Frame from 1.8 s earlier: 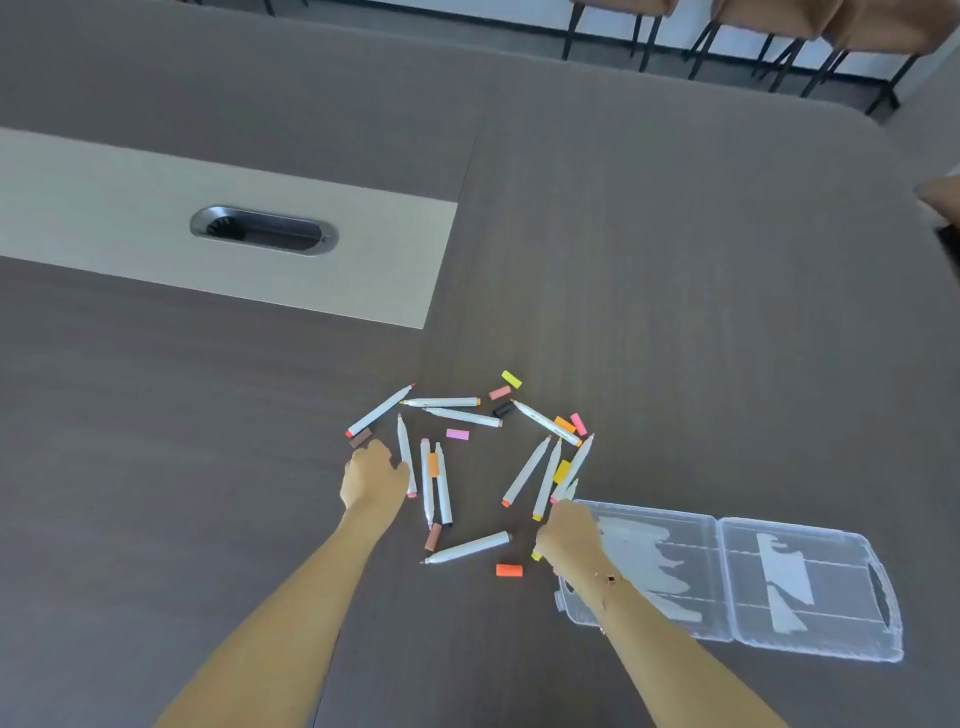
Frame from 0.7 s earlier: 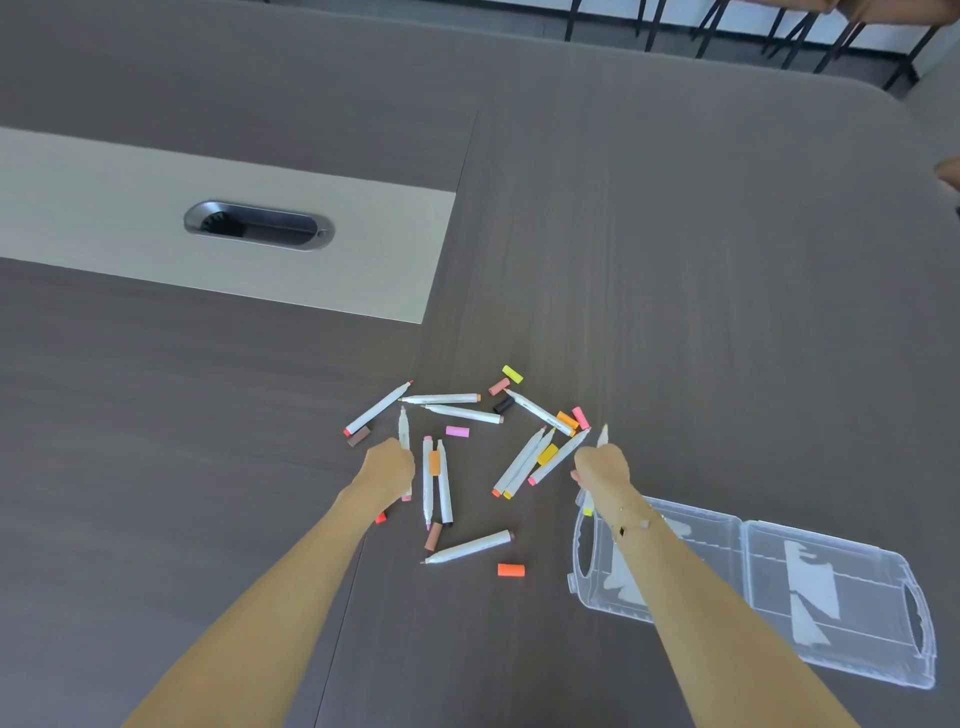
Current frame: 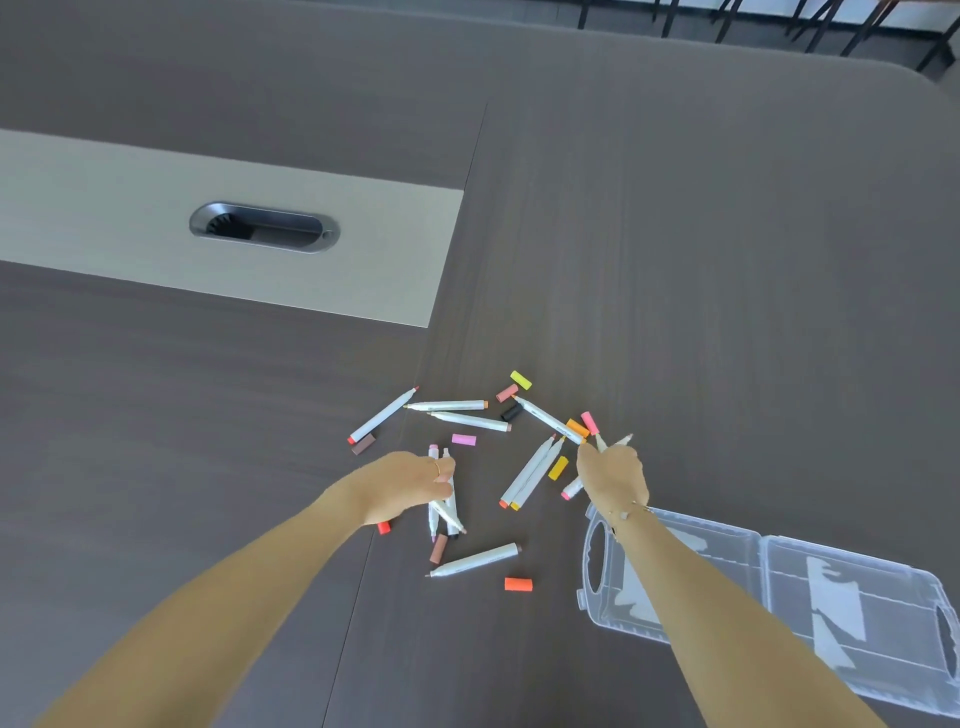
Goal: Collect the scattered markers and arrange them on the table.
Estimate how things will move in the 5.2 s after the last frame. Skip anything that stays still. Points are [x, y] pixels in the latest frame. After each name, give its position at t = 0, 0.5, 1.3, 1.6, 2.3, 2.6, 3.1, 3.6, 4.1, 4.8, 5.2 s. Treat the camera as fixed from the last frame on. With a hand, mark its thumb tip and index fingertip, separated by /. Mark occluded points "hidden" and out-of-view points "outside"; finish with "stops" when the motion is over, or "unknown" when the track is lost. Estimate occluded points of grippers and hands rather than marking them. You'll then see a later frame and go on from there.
bunch of white markers with warm-colored ends: [441, 507] [452, 507] [464, 464] [471, 474] [392, 390] [401, 397] [415, 456] [458, 566] [442, 547] [435, 414] [364, 401]
bunch of white markers with warm-colored ends: [603, 459] [588, 441] [525, 446] [530, 439] [541, 409] [538, 414] [534, 410] [550, 432] [542, 423] [540, 372] [471, 368]
left hand: [387, 481]/[422, 492] [432, 492]/[443, 480] [461, 472]/[453, 474] [467, 487]/[457, 486] [380, 416]/[387, 395] [391, 398]/[380, 394] [421, 454]/[416, 459] [474, 546]/[479, 554] [453, 527]/[475, 534] [459, 417]/[459, 423] [379, 387]/[393, 408]
right hand: [591, 446]/[597, 460] [583, 454]/[581, 466] [523, 463]/[536, 461] [523, 456]/[535, 455] [545, 412]/[560, 408] [548, 430]/[557, 415] [546, 423]/[559, 421] [562, 445]/[571, 439] [545, 432]/[553, 428] [539, 380]/[546, 387] [479, 375]/[485, 379]

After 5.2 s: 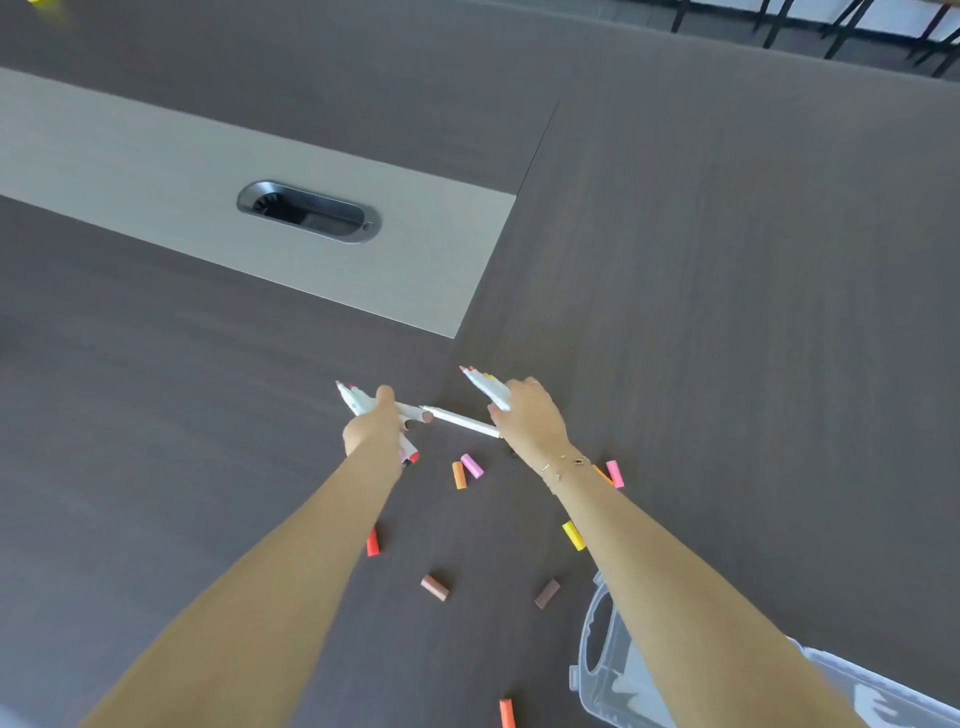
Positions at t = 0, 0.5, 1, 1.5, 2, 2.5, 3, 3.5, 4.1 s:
bunch of white markers with warm-colored ends: [370, 411] [374, 406] [420, 385] [435, 386] [439, 517] [439, 607] [483, 511] [454, 550] [442, 558]
bunch of white markers with warm-colored ends: [492, 390] [451, 400] [627, 461] [613, 453] [538, 580] [503, 677] [533, 524] [514, 570] [500, 582]
left hand: [389, 399]/[401, 423] [380, 419]/[369, 419] [437, 382]/[423, 391] [443, 402]/[429, 410] [443, 550]/[439, 551] [431, 644]/[427, 639] [479, 540]/[472, 536] [465, 576]/[450, 573] [455, 551]/[424, 548]
right hand: [499, 401]/[505, 406] [458, 414]/[470, 404] [600, 441]/[610, 452] [595, 441]/[600, 443] [513, 595]/[512, 596] [491, 710]/[491, 717] [518, 542]/[526, 544] [493, 592]/[503, 583] [508, 582]/[535, 579]

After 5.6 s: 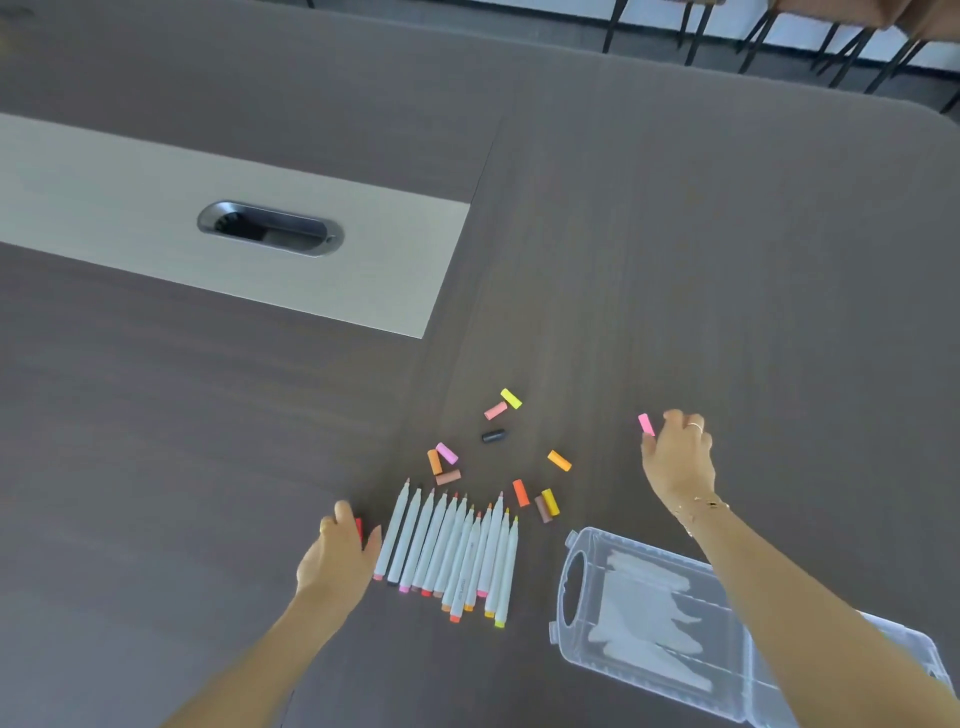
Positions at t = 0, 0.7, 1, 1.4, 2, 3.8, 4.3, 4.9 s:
neon yellow marker cap: [511, 398] [511, 398] [511, 398] [511, 398] [511, 398] [511, 398] [511, 398] [501, 422]
lilac-pink marker cap: [447, 452] [447, 452] [444, 450] [443, 436] [441, 416] hidden hidden [460, 448]
left hand: [369, 523]/[348, 529] [461, 447]/[443, 435] [461, 452]/[428, 422] [448, 443]/[450, 416] [413, 441]/[431, 414] [468, 420]/[465, 403] [482, 421]/[491, 395] [453, 437]/[465, 426]
right hand: [653, 436]/[670, 424] [562, 471]/[577, 470] [548, 527]/[562, 500] [560, 481]/[537, 450] [592, 454]/[585, 471] [539, 486]/[541, 467] [545, 492]/[563, 479] [509, 440]/[509, 423]

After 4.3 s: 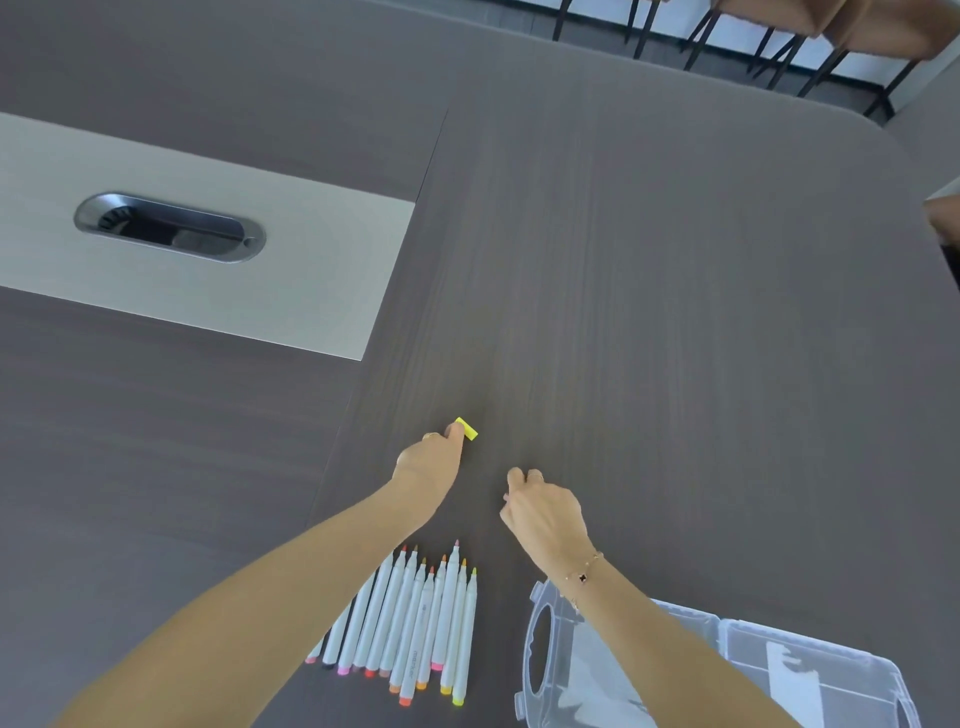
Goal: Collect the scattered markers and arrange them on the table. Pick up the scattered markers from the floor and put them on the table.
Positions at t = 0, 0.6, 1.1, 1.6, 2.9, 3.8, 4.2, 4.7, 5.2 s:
neon yellow marker cap: [466, 428] [454, 461] [442, 495] [437, 512] [603, 724] hidden hidden hidden hidden
lilac-pink marker cap: hidden [408, 489] [411, 501] [420, 509] hidden hidden hidden hidden hidden
left hand: [434, 456]/[443, 425] [400, 478]/[413, 462] [410, 502]/[431, 477] [386, 522]/[429, 496] outside outside outside unknown
right hand: [506, 535]/[525, 521] [465, 476]/[464, 457] [436, 522]/[450, 498] [441, 533]/[442, 500] outside outside outside outside outside

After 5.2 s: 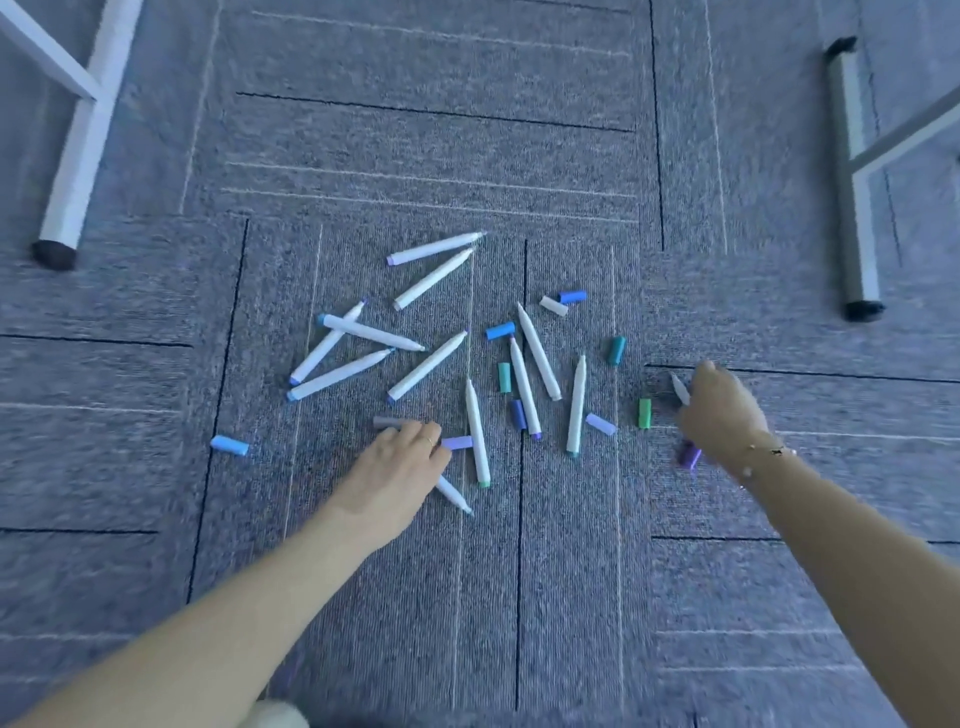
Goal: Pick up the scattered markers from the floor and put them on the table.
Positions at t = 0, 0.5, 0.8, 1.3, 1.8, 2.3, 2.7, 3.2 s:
bunch of white markers with cool-colored ends: [367, 360] [414, 444] [317, 315] [311, 363] [365, 361] [402, 289] [422, 330] [451, 348]
bunch of white markers with cool-colored ends: [684, 395] [638, 361] [583, 391] [567, 374] [562, 339] [533, 372] [503, 383] [536, 389]
left hand: [413, 471]/[443, 443] [398, 447]/[408, 425] [330, 340]/[313, 320] [315, 377]/[293, 378] [376, 379]/[346, 357] [401, 304]/[375, 291] [405, 349]/[392, 318] [438, 377]/[423, 359]
right hand: [699, 408]/[699, 392] [615, 381]/[620, 376] [585, 420]/[595, 417] [554, 375]/[556, 397] [556, 347]/[566, 362] [516, 379]/[540, 384] [487, 386]/[504, 396] [505, 396]/[520, 419]

